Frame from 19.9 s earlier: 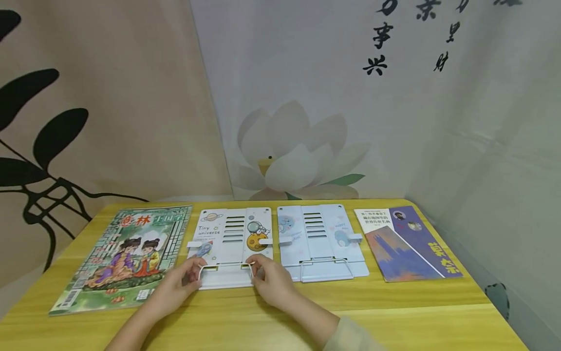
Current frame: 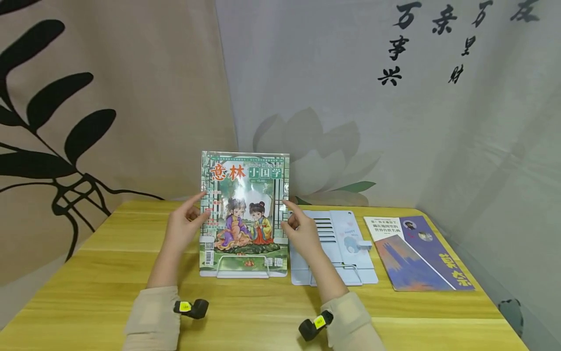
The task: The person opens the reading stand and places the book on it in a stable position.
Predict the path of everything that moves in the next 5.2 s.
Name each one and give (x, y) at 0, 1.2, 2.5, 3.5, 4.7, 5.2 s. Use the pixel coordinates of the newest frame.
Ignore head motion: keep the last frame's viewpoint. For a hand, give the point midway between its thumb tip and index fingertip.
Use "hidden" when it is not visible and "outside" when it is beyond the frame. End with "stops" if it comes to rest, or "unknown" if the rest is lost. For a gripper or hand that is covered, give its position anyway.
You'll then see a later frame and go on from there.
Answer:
left hand: (203, 200) (257, 213) (308, 271) (311, 272) (310, 231) (306, 235)
right hand: (276, 211) (317, 228) (347, 269) (352, 273) (356, 234) (354, 238)

